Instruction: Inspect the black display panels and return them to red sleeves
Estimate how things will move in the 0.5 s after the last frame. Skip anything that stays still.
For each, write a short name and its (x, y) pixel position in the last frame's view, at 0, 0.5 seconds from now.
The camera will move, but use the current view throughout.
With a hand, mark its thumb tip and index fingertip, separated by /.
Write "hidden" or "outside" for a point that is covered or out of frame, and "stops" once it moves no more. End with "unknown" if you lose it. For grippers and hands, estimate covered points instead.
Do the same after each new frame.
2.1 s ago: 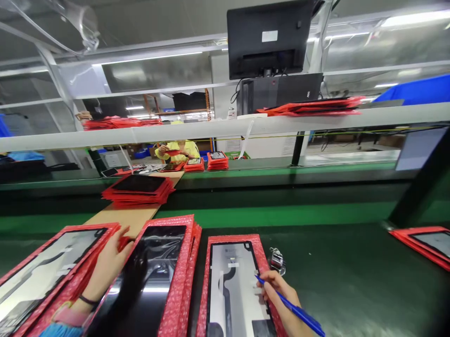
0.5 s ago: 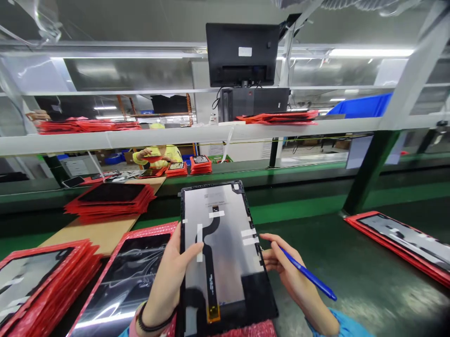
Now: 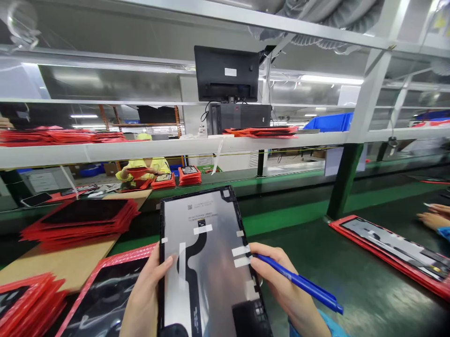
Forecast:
blue pen: (297, 281) (284, 286)
right hand: (251, 257)/(246, 249) (231, 263)/(239, 268)

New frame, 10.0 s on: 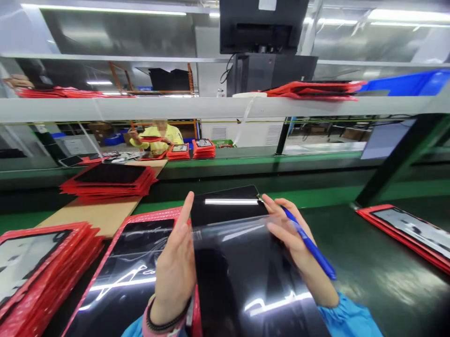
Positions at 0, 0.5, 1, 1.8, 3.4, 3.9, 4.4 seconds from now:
blue pen: (308, 243) (300, 238) (386, 237) outside (313, 100) (280, 97) (277, 99)
black display panel with silver back: (250, 276) (244, 275) (300, 261) (368, 240) (248, 102) (231, 99) (228, 105)
left hand: (185, 219)/(190, 197) (203, 214)/(197, 197) (218, 189)/(212, 181) (233, 137)/(230, 137) unknown
right hand: (269, 222)/(278, 203) (269, 221)/(263, 207) (331, 209)/(323, 192) (438, 212)/(431, 187) (290, 72)/(283, 66) (260, 77)/(256, 70) (256, 80)/(253, 73)

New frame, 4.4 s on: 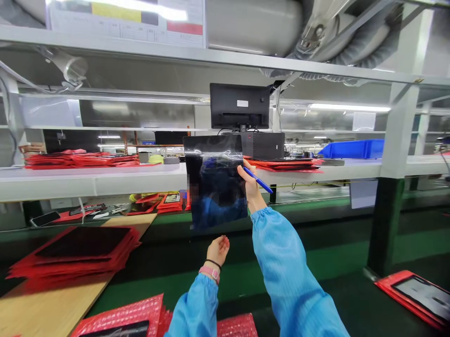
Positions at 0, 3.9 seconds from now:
blue pen: (257, 179) outside
black display panel with silver back: (216, 182) outside
left hand: (219, 226)/(220, 227) outside
right hand: (238, 165)/(235, 158) (313, 325)/(312, 288)

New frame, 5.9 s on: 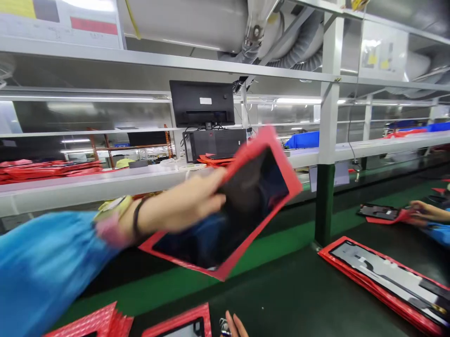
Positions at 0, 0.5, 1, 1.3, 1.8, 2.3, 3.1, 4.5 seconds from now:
red bubble-wrap sleeve: (226, 208) (228, 173) (229, 155) stops
black display panel with silver back: (181, 331) (181, 331) (181, 331) (181, 331) (181, 331) (181, 331) outside outside

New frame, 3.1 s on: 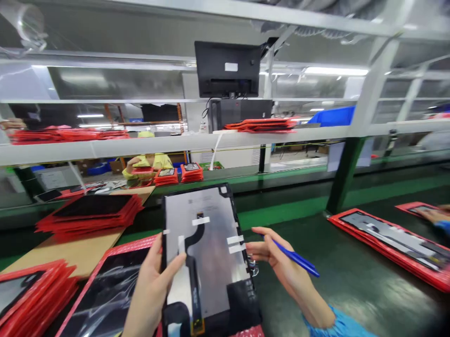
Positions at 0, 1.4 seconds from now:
blue pen: (294, 257) (268, 255)
black display panel with silver back: (208, 260) (202, 253)
left hand: (186, 248)/(173, 226) (180, 239)/(171, 221)
right hand: (265, 234)/(253, 232) (234, 242)/(230, 239)

